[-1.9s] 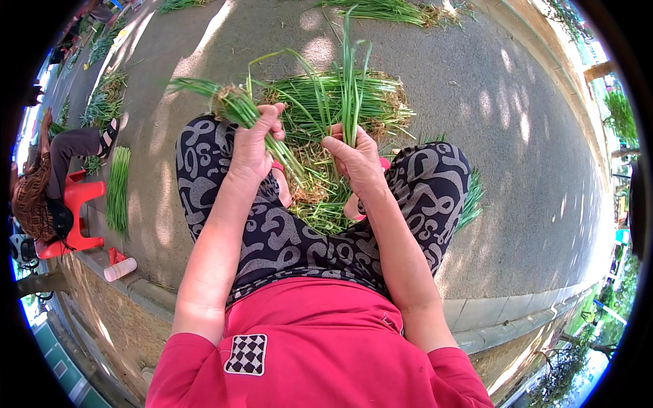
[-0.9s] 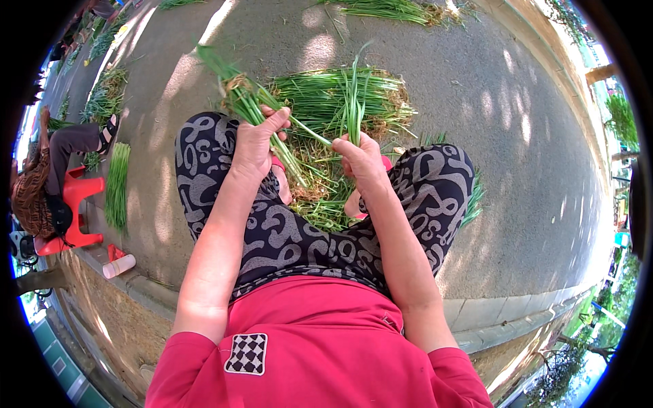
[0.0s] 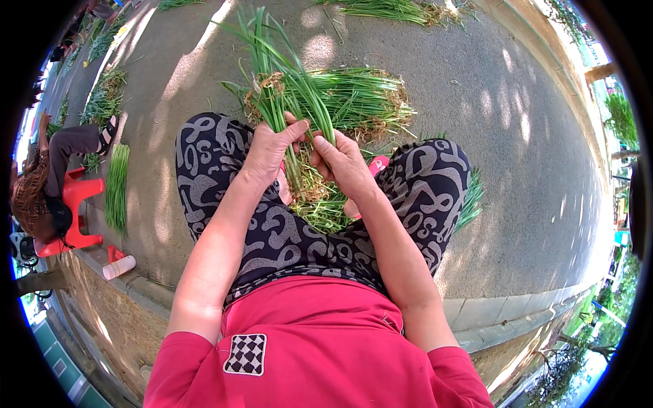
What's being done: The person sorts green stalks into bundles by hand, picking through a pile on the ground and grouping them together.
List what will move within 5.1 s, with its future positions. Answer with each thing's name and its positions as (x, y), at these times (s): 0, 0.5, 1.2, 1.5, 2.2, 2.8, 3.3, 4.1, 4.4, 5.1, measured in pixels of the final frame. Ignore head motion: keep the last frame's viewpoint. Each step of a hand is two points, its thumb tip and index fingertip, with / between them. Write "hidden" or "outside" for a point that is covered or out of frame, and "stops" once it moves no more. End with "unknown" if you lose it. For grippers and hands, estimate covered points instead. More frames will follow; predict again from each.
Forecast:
bunch of green stalks with dry brown bits: (272, 106) (268, 104) (260, 108) (251, 108) (281, 109) (244, 108) (237, 108) (265, 108) stops
bunch of clean green stalks: (320, 115) (360, 107) (352, 111) (353, 110) (331, 119) (358, 116) (360, 125) (353, 114) (372, 103) (338, 111)
left hand: (304, 122)/(299, 123) (286, 109)/(293, 105) (283, 113)/(286, 104) (282, 114)/(280, 108) (310, 129)/(308, 122) (272, 109)/(269, 100) (264, 106)/(261, 99) (290, 115)/(292, 110) (286, 107)/(291, 111) (283, 101)/(293, 98)
right hand: (320, 135)/(312, 140) (343, 127)/(339, 122) (330, 134)/(333, 129) (329, 136)/(334, 129) (318, 138)/(317, 139) (340, 138)/(344, 137) (348, 147)/(356, 148) (342, 123)/(333, 119) (348, 109)/(344, 98) (313, 138)/(320, 138)

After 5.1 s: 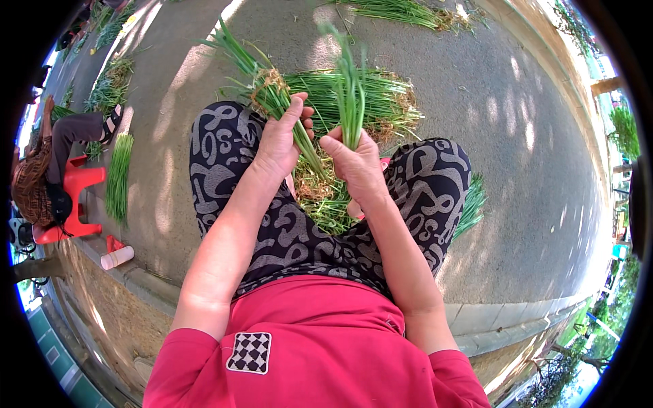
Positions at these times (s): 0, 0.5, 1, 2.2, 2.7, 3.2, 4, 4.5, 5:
bunch of green stalks with dry brown bits: (278, 102) (288, 104) (268, 107) (259, 106) (265, 105) (276, 104) (264, 109) (259, 107) (267, 105)
bunch of clean green stalks: (351, 112) (335, 111) (353, 116) (492, 124) (467, 116) (394, 113) (398, 117) (446, 118) (419, 118)
left hand: (298, 99)/(306, 97) (311, 109)/(316, 105) (286, 97)/(291, 95) (278, 98)/(281, 99) (281, 102)/(287, 97) (298, 108)/(299, 99) (285, 102)/(287, 100) (279, 101)/(283, 99) (284, 99)/(293, 99)
right hand: (326, 136)/(332, 137) (312, 143)/(317, 130) (338, 146)/(338, 144) (491, 151)/(485, 133) (467, 128)/(453, 102) (378, 123)/(371, 121) (382, 139)/(376, 133) (443, 123)/(429, 101) (403, 122)/(396, 110)

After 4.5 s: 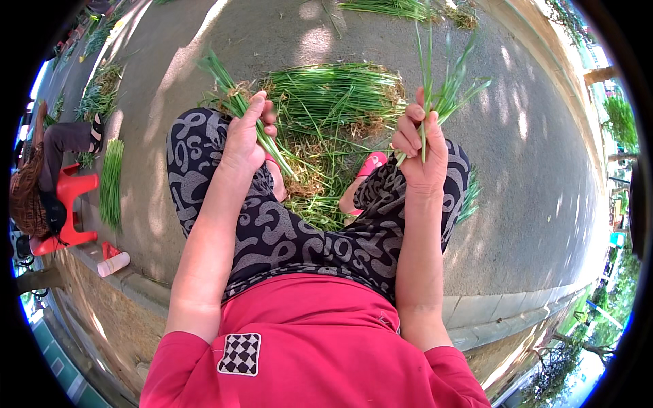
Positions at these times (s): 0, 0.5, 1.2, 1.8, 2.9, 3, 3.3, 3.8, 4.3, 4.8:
bunch of green stalks with dry brown bits: (240, 105) (248, 103) (267, 102) (250, 114) (257, 104) (257, 103) (262, 103) (263, 102) (284, 107) (274, 104)
bunch of clean green stalks: (439, 109) (409, 110) (324, 115) (411, 125) (393, 107) (393, 106) (388, 107) (377, 103) (331, 108) (347, 105)
left hand: (260, 98)/(265, 95) (265, 95)/(275, 95) (284, 100)/(293, 95) (262, 95)/(267, 98) (267, 97)/(280, 98) (267, 97)/(280, 98) (261, 94)/(282, 98) (280, 101)/(287, 97) (309, 117)/(310, 114) (296, 109)/(298, 101)
right hand: (435, 114)/(420, 92) (391, 115)/(384, 102) (297, 151)/(306, 150) (407, 174)/(384, 151) (365, 126)/(361, 111) (365, 126)/(360, 111) (361, 126)/(355, 112) (349, 129)/(342, 116) (317, 144)/(312, 139) (333, 124)/(320, 122)

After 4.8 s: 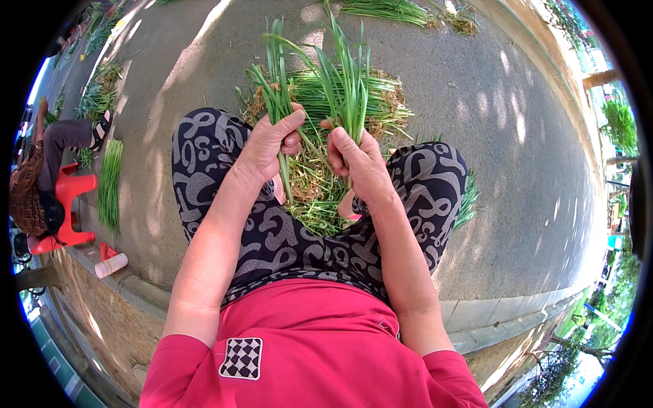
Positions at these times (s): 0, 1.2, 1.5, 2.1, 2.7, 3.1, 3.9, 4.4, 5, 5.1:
bunch of green stalks with dry brown bits: (279, 108) (278, 110) (277, 109) (251, 107) (281, 120) (277, 110) (267, 108) (275, 108) (260, 112) (245, 115)
bunch of clean green stalks: (351, 110) (349, 113) (337, 116) (332, 118) (358, 109) (354, 110) (346, 105) (349, 110) (350, 124) (389, 127)
left hand: (301, 113)/(302, 106) (300, 113)/(303, 107) (303, 119)/(305, 111) (279, 110)/(271, 110) (297, 121)/(299, 131) (289, 110)/(301, 114) (282, 105)/(293, 107) (292, 110)/(301, 110) (275, 102)/(281, 105) (261, 99)/(266, 103)
right hand: (337, 130)/(324, 127) (333, 133)/(327, 134) (325, 139)/(320, 142) (319, 145)/(317, 149) (334, 136)/(339, 130) (333, 134)/(337, 130) (334, 133)/(341, 129) (325, 138)/(328, 137) (334, 161)/(328, 145) (379, 167)/(360, 147)

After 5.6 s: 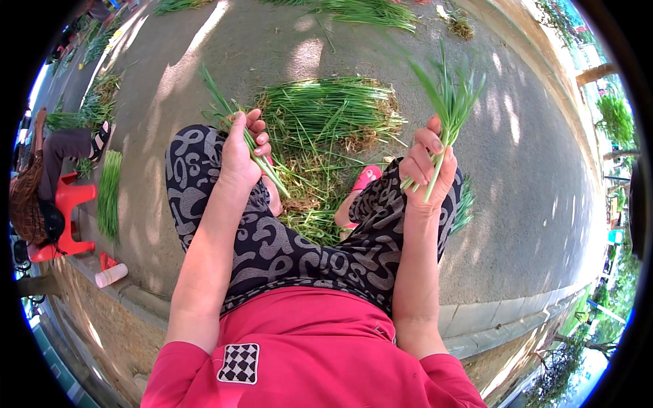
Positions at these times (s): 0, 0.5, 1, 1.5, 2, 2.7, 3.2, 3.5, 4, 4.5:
bunch of green stalks with dry brown bits: (239, 129) (259, 123) (268, 121) (255, 127) (245, 133) (257, 126) (270, 126) (288, 135) (252, 128) (253, 125)
bunch of clean green stalks: (449, 124) (404, 125) (321, 130) (405, 129) (460, 128) (388, 124) (337, 128) (350, 128) (343, 131) (348, 136)
left hand: (243, 113)/(258, 113) (263, 113)/(283, 110) (272, 113)/(292, 109) (259, 114)/(267, 105) (250, 120)/(254, 115) (274, 114)/(290, 116) (299, 131)/(303, 130) (312, 147)/(311, 148) (265, 113)/(273, 111) (272, 115)/(280, 110)
right hand: (450, 149)/(432, 116) (385, 141)/(382, 132) (297, 168)/(304, 159) (404, 174)/(389, 154) (461, 131)/(458, 119) (363, 133)/(361, 122) (312, 148)/(310, 141) (323, 141)/(323, 137) (323, 154)/(326, 153) (334, 161)/(337, 161)

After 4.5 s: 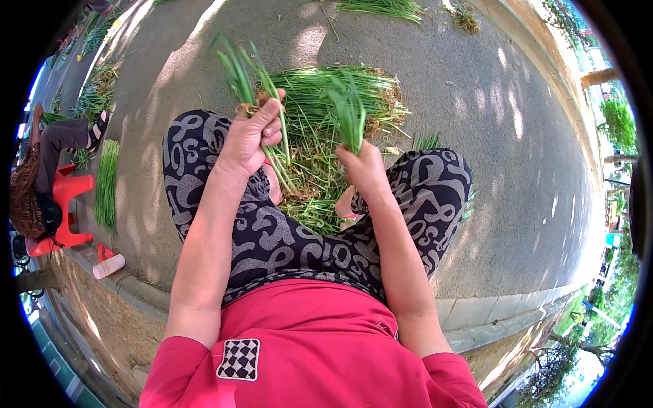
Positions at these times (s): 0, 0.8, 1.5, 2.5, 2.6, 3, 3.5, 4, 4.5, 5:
bunch of green stalks with dry brown bits: (254, 110) (276, 114) (282, 120) (285, 118) (281, 114) (270, 110) (283, 111) (281, 111) (256, 115) (256, 114)
bunch of clean green stalks: (352, 124) (342, 116) (402, 112) (402, 111) (389, 111) (335, 118) (331, 119) (335, 119) (436, 125) (473, 122)
left hand: (274, 101)/(283, 95) (304, 120)/(306, 123) (307, 133)/(306, 128) (290, 113)/(304, 117) (287, 108)/(301, 107) (278, 106)/(284, 97) (301, 123)/(298, 102) (294, 117)/(292, 106) (266, 104)/(266, 103) (254, 104)/(263, 102)
right hand: (337, 150)/(340, 149) (322, 128)/(319, 126) (387, 111)/(385, 107) (384, 112)/(380, 108) (367, 120)/(368, 116) (307, 154)/(317, 149) (310, 150)/(314, 142) (316, 153)/(317, 145) (438, 163)/(420, 139) (472, 138)/(464, 112)

